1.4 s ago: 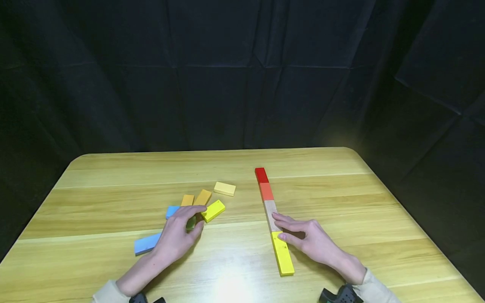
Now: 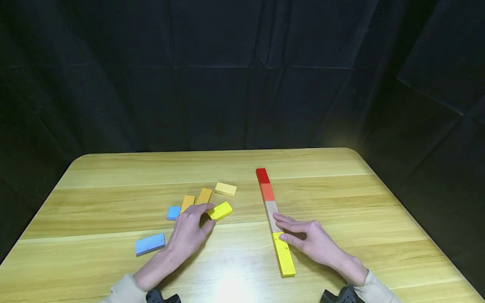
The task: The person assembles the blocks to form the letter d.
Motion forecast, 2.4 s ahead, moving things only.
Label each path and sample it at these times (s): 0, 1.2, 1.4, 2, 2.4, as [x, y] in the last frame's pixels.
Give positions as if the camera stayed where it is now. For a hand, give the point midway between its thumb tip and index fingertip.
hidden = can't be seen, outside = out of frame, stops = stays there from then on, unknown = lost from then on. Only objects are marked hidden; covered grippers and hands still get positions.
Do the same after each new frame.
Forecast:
yellow rectangular block: [221, 211] [252, 204] stops
left hand: [225, 211] [255, 201] stops

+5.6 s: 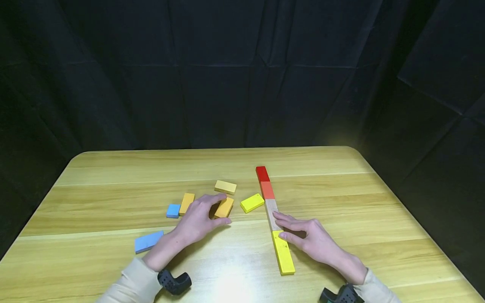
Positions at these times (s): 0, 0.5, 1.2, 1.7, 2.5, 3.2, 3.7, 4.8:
orange rectangular block: [224, 208] [231, 215] [232, 216] [232, 213] stops
left hand: [239, 206] [245, 214] [241, 213] [241, 212] [242, 211] [242, 210] [242, 210] [234, 183]

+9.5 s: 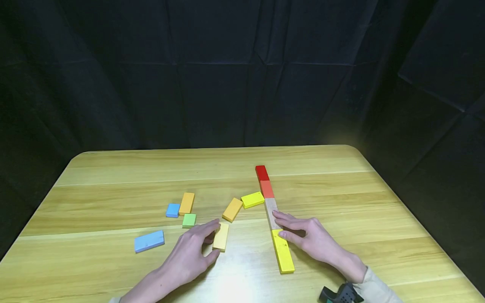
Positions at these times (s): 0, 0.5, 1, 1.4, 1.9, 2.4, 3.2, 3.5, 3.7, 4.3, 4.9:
orange rectangular block: [186, 204] [186, 204] [186, 204] [186, 204] [186, 204] [186, 204] [188, 201] [189, 201] [189, 201] [188, 200] [203, 212]
left hand: [230, 232] [230, 230] [233, 231] [234, 231] [233, 229] [206, 205] [198, 199] [198, 199] [198, 200] [197, 197] [211, 210]

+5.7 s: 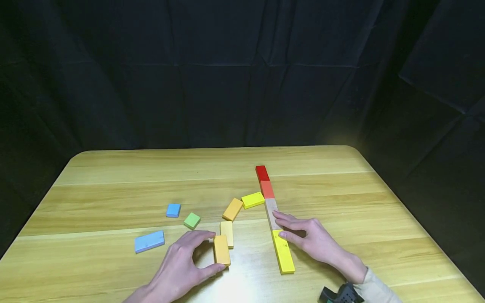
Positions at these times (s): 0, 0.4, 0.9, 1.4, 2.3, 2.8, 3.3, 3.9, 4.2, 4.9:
orange rectangular block: [221, 251] [228, 264] [228, 266] [230, 266] stops
left hand: [230, 247] [237, 259] [237, 263] [235, 262] [235, 261] [232, 256] [193, 230] [171, 234] [165, 236] [165, 235]

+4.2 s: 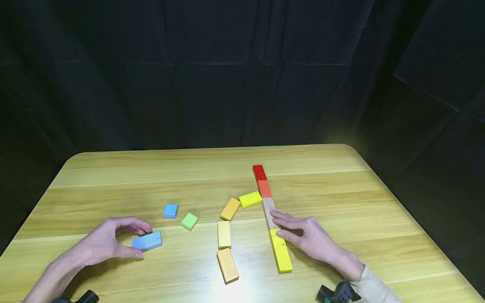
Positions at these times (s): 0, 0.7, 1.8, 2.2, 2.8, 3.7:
long blue block: [147, 242] [148, 239] [177, 254] [198, 265] [235, 275] [253, 289]
left hand: [162, 237] [162, 236] [190, 250] [210, 260] [244, 272] [261, 282]

